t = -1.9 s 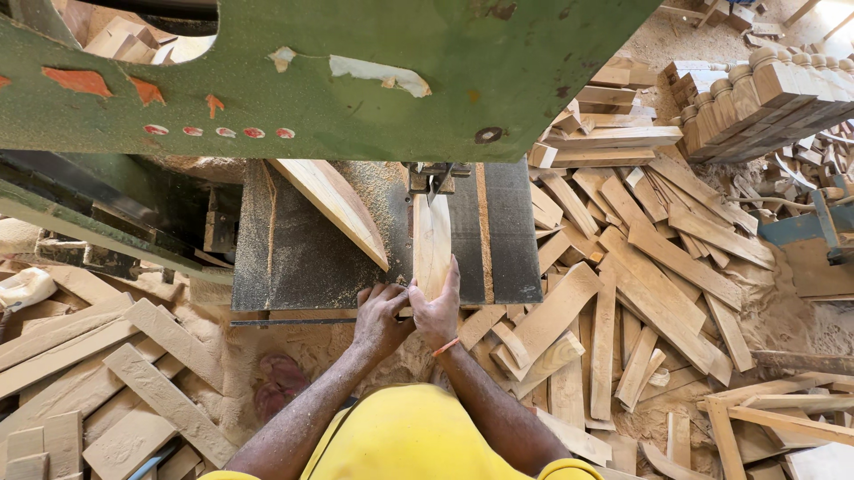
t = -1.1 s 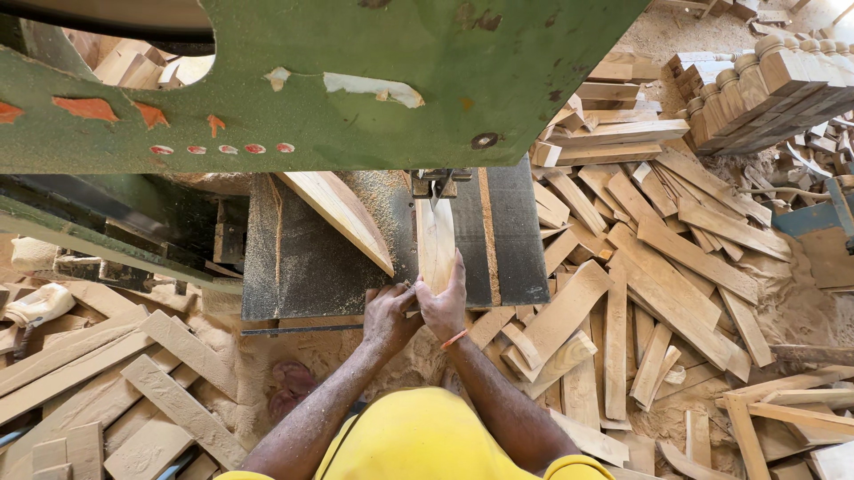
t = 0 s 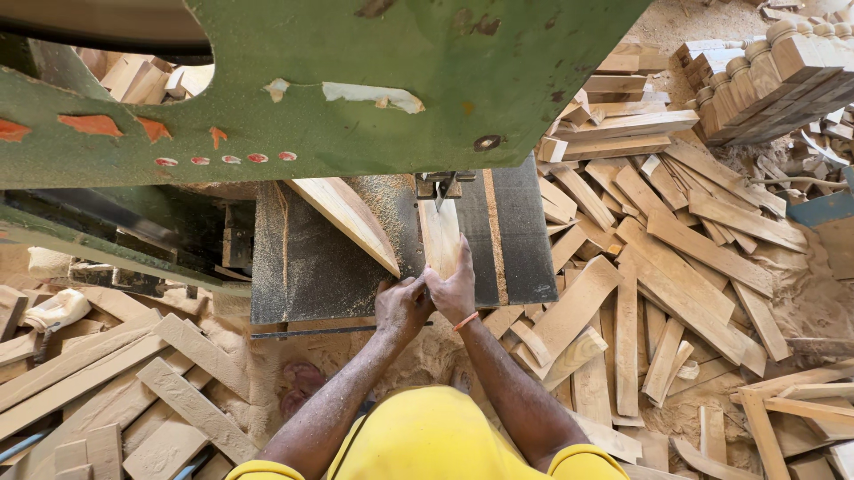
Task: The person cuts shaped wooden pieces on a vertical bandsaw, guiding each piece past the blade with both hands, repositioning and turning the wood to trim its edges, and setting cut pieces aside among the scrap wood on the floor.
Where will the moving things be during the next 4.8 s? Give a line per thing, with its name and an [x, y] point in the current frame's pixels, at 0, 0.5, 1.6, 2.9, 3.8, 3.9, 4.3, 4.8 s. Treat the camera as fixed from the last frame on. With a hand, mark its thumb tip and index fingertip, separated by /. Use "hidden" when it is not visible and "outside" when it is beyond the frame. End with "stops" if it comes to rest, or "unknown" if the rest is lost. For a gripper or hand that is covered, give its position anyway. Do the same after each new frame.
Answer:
pale shaped wooden leg piece: [439, 232] [439, 230] [440, 223] [443, 215] [438, 211] [438, 211] [438, 209] [437, 204]
left hand: [435, 298]/[428, 285] [432, 288]/[429, 280] [437, 278]/[432, 272] [444, 261]/[438, 256] [436, 257]/[420, 224] [437, 257]/[421, 222] [436, 254]/[420, 218] [435, 246]/[419, 210]
right hand: [429, 268]/[460, 231] [430, 263]/[459, 226] [433, 252]/[454, 215] [432, 234]/[456, 199] [453, 242]/[454, 221] [454, 241]/[455, 220] [453, 235]/[455, 215] [451, 226]/[452, 205]

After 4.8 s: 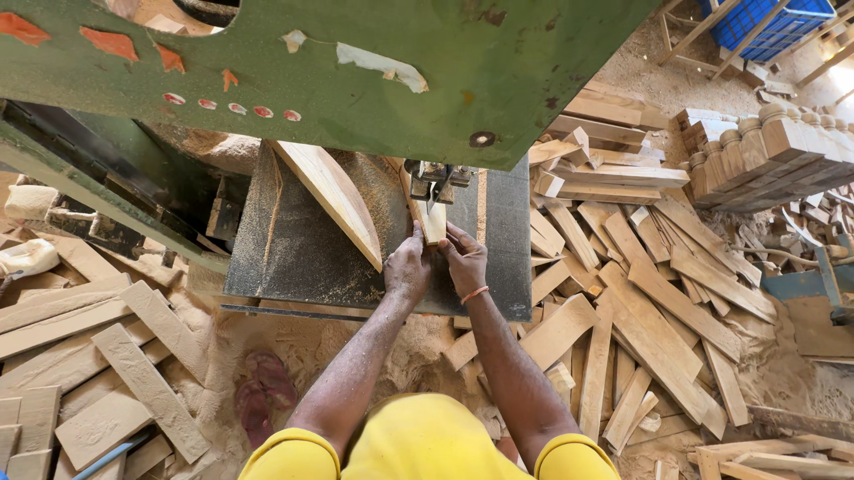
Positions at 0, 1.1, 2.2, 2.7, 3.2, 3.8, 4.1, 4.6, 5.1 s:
pale shaped wooden leg piece: [430, 215] [429, 205] [432, 198] [431, 186] [428, 176] [425, 158] [423, 115] [430, 109] [441, 126]
left hand: [421, 255]/[411, 218] [410, 336]/[408, 317] [320, 248]/[313, 246] [317, 244]/[312, 244] [315, 240]/[309, 240] [314, 235]/[311, 237] [315, 232]/[313, 235] [317, 231]/[314, 234] [318, 221]/[315, 223]
right hand: [439, 238]/[443, 218] [454, 179]/[451, 177] [414, 174]/[423, 137] [412, 164]/[428, 129] [407, 156]/[426, 115] [405, 149]/[425, 102] [403, 134]/[423, 77] [425, 118]/[431, 98] [467, 141]/[467, 137]

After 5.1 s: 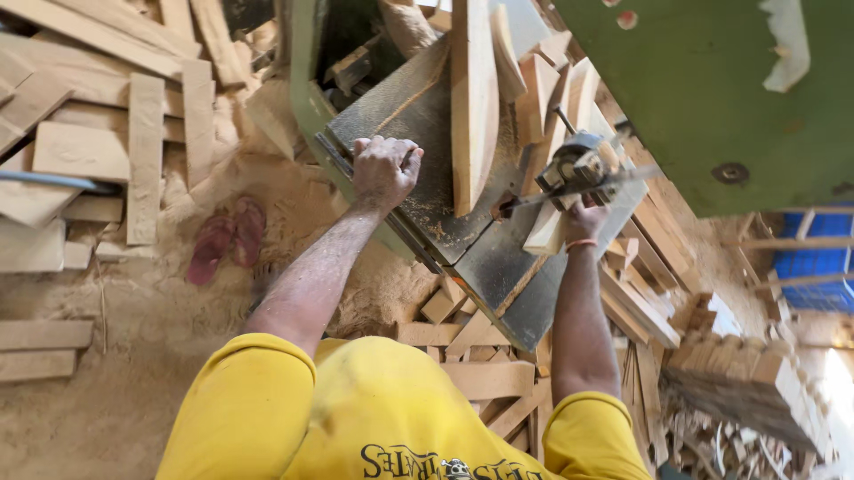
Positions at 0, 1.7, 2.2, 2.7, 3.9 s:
pale shaped wooden leg piece: [563, 157] outside outside hidden hidden
long curved tapered wooden block: [474, 100] hidden hidden hidden [460, 113]
right hand: [574, 185]/[575, 183] outside [271, 477]/[260, 461] outside [448, 231]/[479, 213]

